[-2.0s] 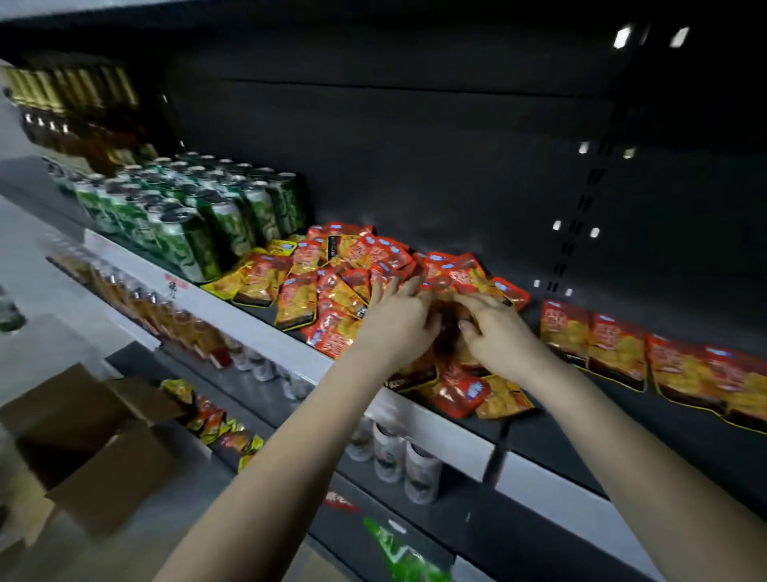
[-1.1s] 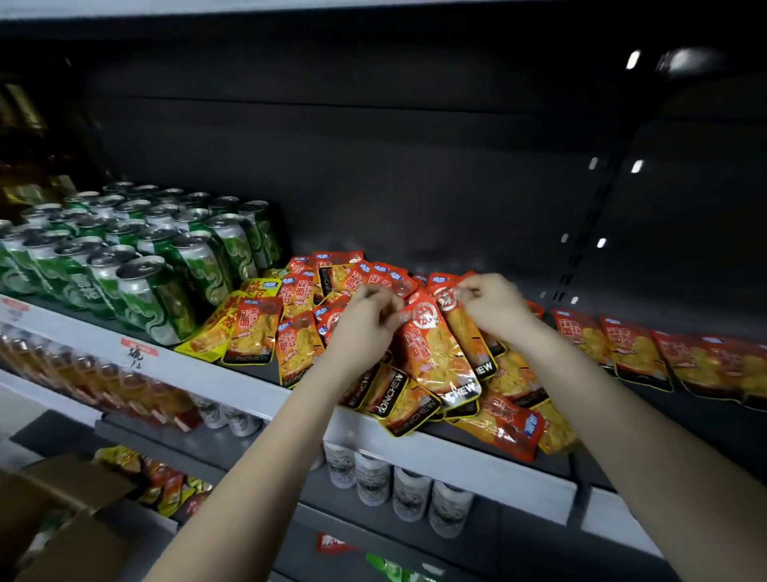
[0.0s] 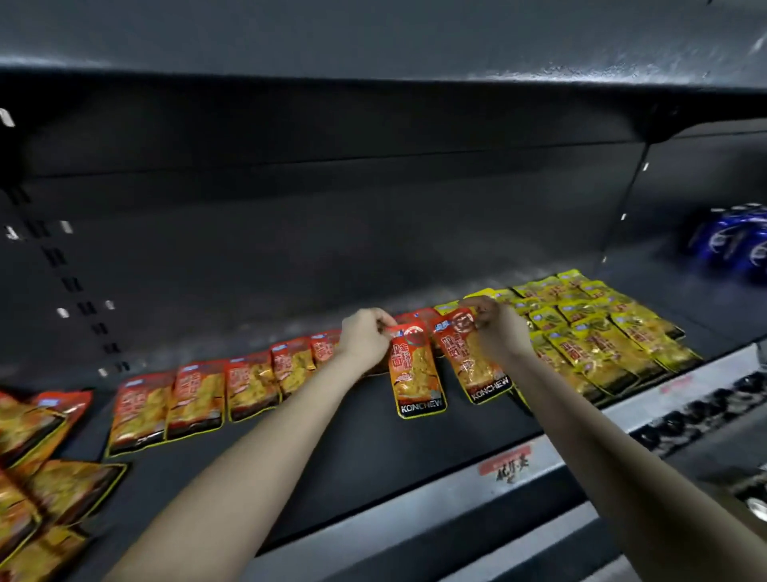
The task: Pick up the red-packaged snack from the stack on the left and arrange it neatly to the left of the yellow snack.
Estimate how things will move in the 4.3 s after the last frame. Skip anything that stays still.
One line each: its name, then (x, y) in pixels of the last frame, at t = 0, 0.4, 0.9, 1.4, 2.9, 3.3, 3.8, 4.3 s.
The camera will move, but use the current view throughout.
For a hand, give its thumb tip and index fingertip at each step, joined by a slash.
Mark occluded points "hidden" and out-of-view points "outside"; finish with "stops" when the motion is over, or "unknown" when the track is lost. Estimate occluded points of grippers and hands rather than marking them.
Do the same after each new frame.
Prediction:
red snack packet: (415, 370) (422, 354) (421, 355) (406, 353) hidden hidden (412, 348) (412, 348)
red snack packet: (471, 355) (461, 350) (451, 341) (453, 339) hidden hidden (447, 340) (447, 340)
red snack packet: hidden hidden hidden hidden outside outside (244, 364) (350, 363)
red snack packet: hidden hidden hidden hidden outside outside (288, 366) (397, 363)
left hand: (389, 331)/(395, 328) (396, 319)/(399, 317) (433, 377)/(413, 328) (410, 357)/(390, 318) outside outside (226, 350)/(219, 346) (344, 345)/(333, 345)
right hand: (487, 327)/(461, 306) (484, 325)/(462, 315) (462, 379)/(437, 349) (417, 365)/(396, 334) outside outside (295, 326)/(277, 320) (402, 327)/(387, 317)

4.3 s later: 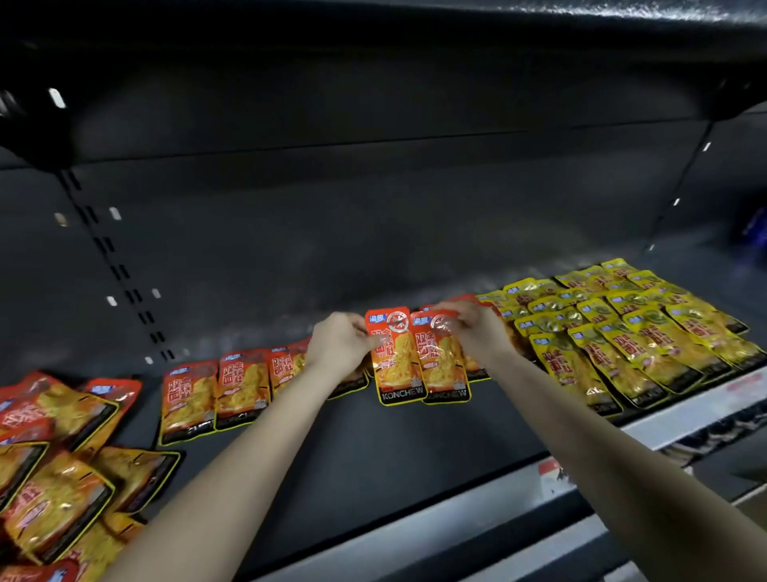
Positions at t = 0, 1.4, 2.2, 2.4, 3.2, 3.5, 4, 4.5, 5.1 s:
red snack packet: (441, 355) (422, 345) hidden hidden hidden hidden (428, 356) stops
red snack packet: hidden hidden outside outside outside outside (227, 361) (410, 335) (288, 394)
red snack packet: hidden hidden hidden hidden (24, 496) (17, 453) (249, 317) (443, 320) (339, 376)
left hand: (387, 337)/(376, 336) (399, 374)/(390, 336) outside outside outside outside (206, 386)/(207, 399) (387, 367)/(408, 357) (281, 440)/(293, 424)
right hand: (447, 318)/(430, 308) (411, 373)/(413, 331) outside outside outside (30, 431)/(43, 426) (290, 346)/(295, 348) (471, 350)/(475, 350) (353, 417)/(343, 412)

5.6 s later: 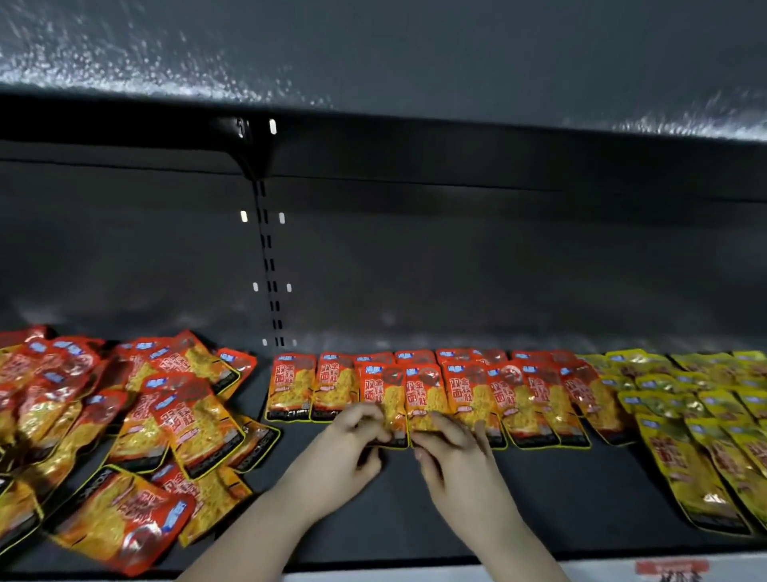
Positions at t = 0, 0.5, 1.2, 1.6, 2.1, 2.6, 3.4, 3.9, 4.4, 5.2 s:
red snack packet: (120, 518) (120, 518) (120, 518) (120, 518) (122, 522) (121, 474) (302, 416) (284, 406) (287, 416) (287, 414)
red snack packet: (198, 426) (198, 426) (198, 426) (198, 426) (181, 415) (214, 398) (355, 402) (333, 408) (338, 406) (339, 422)
left hand: (378, 450)/(391, 439) (382, 452)/(403, 429) (297, 433)/(316, 401) (100, 486)/(107, 429) (122, 529)/(144, 433) (137, 475)/(134, 435) (300, 398)/(293, 406) (271, 392)/(268, 395) (275, 398)/(260, 393) (292, 448)/(295, 386)
right hand: (421, 458)/(409, 459) (423, 445)/(417, 440) (336, 431)/(327, 410) (165, 433)/(172, 383) (176, 450)/(179, 376) (221, 405)/(231, 341) (352, 419)/(357, 359) (346, 426)/(354, 349) (317, 443)/(318, 407) (352, 444)/(348, 401)

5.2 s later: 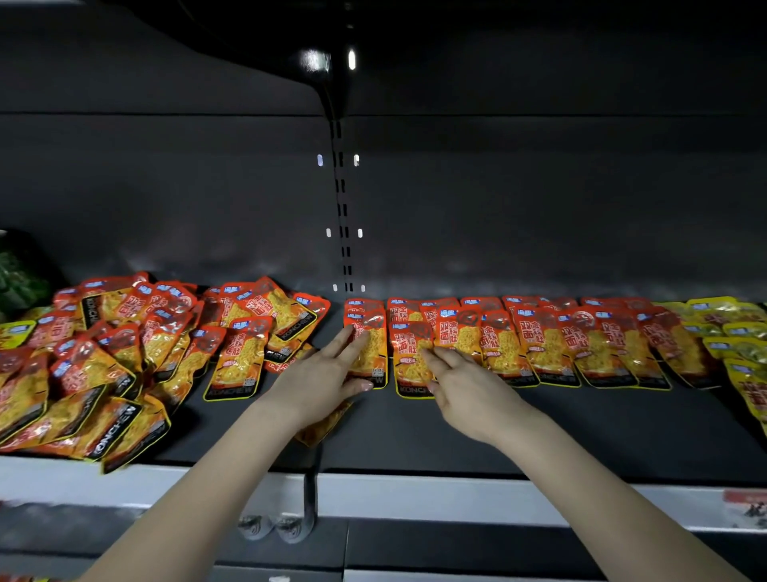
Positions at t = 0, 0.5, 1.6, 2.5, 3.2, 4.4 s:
red snack packet: (413, 358) (408, 367) (407, 337) stops
red snack packet: hidden hidden hidden (308, 426) (310, 427) (586, 358)
red snack packet: hidden hidden hidden (267, 376) (277, 384) (680, 352)
left hand: (372, 380)/(370, 326) (368, 374)/(365, 328) (374, 360)/(367, 318) (296, 425)/(252, 399) (308, 424)/(242, 393) (576, 342)/(590, 306)
right hand: (428, 377)/(420, 340) (406, 400)/(394, 347) (395, 373)/(400, 335) (261, 386)/(276, 336) (269, 377)/(279, 322) (683, 349)/(681, 322)

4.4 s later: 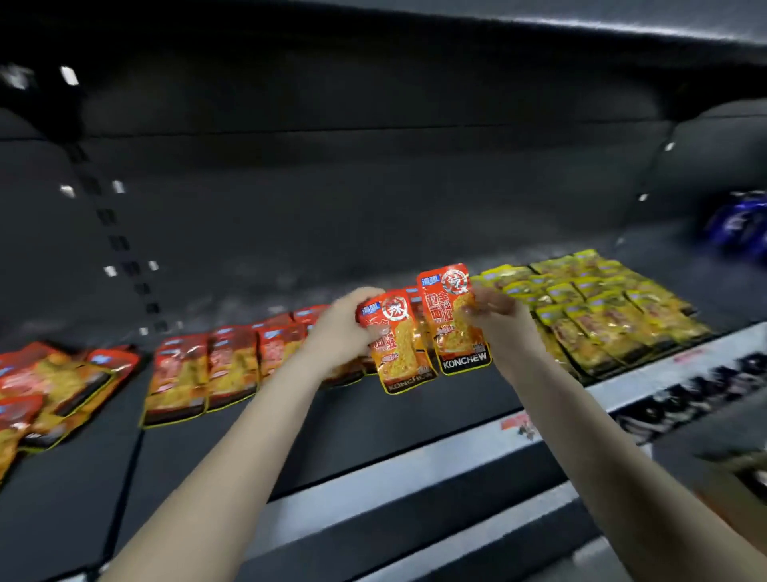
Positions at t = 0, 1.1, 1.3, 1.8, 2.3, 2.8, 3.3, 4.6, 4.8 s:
red snack packet: (397, 342) (456, 340) (457, 350) hidden hidden hidden hidden hidden hidden
red snack packet: (453, 319) (484, 326) (486, 327) (494, 333) stops
red snack packet: hidden hidden hidden hidden hidden hidden outside (350, 336) (386, 345)
red snack packet: hidden hidden hidden hidden hidden outside outside (406, 331) (448, 342)
left hand: (383, 331)/(389, 296) (470, 341)/(444, 295) (478, 370)/(449, 318) (413, 341)/(394, 301) (60, 427)/(39, 385) outside outside (350, 331)/(339, 322) (385, 344)/(372, 324)
right hand: (460, 316)/(456, 294) (498, 333)/(479, 294) (481, 347)/(468, 312) (400, 320)/(388, 293) (96, 403)/(74, 366) outside outside (398, 321)/(414, 276) (443, 329)/(456, 283)

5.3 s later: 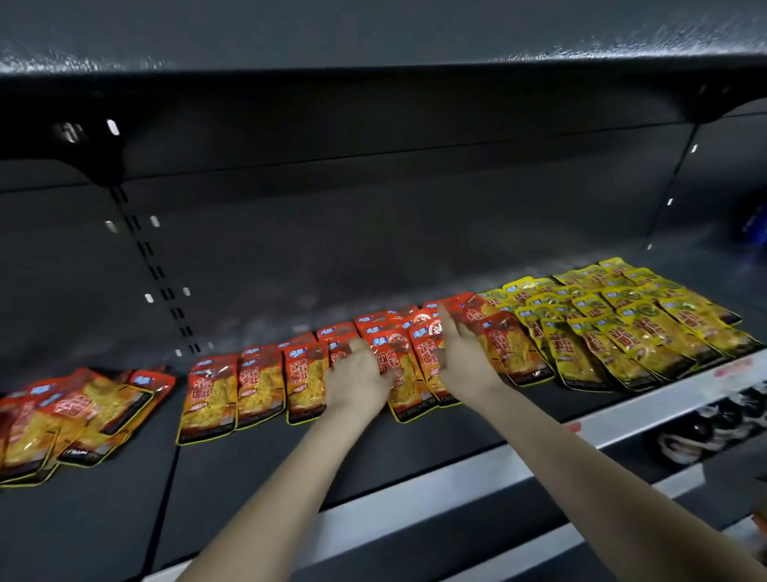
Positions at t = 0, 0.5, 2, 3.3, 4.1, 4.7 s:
red snack packet: (403, 376) (408, 381) hidden hidden (378, 388) (378, 388)
red snack packet: (435, 358) (443, 362) hidden hidden hidden (449, 368)
red snack packet: hidden hidden outside (40, 389) (308, 387) (319, 396)
red snack packet: (108, 402) (108, 402) (96, 414) (163, 346) (365, 366) (374, 381)
left hand: (399, 365)/(363, 349) (399, 367)/(394, 337) outside (32, 351)/(19, 357) (293, 366)/(280, 364) (300, 371)/(286, 373)
right hand: (447, 357)/(444, 300) (443, 366)/(422, 332) (83, 432)/(78, 413) (129, 352)/(150, 331) (364, 356)/(368, 353) (381, 366)/(384, 350)

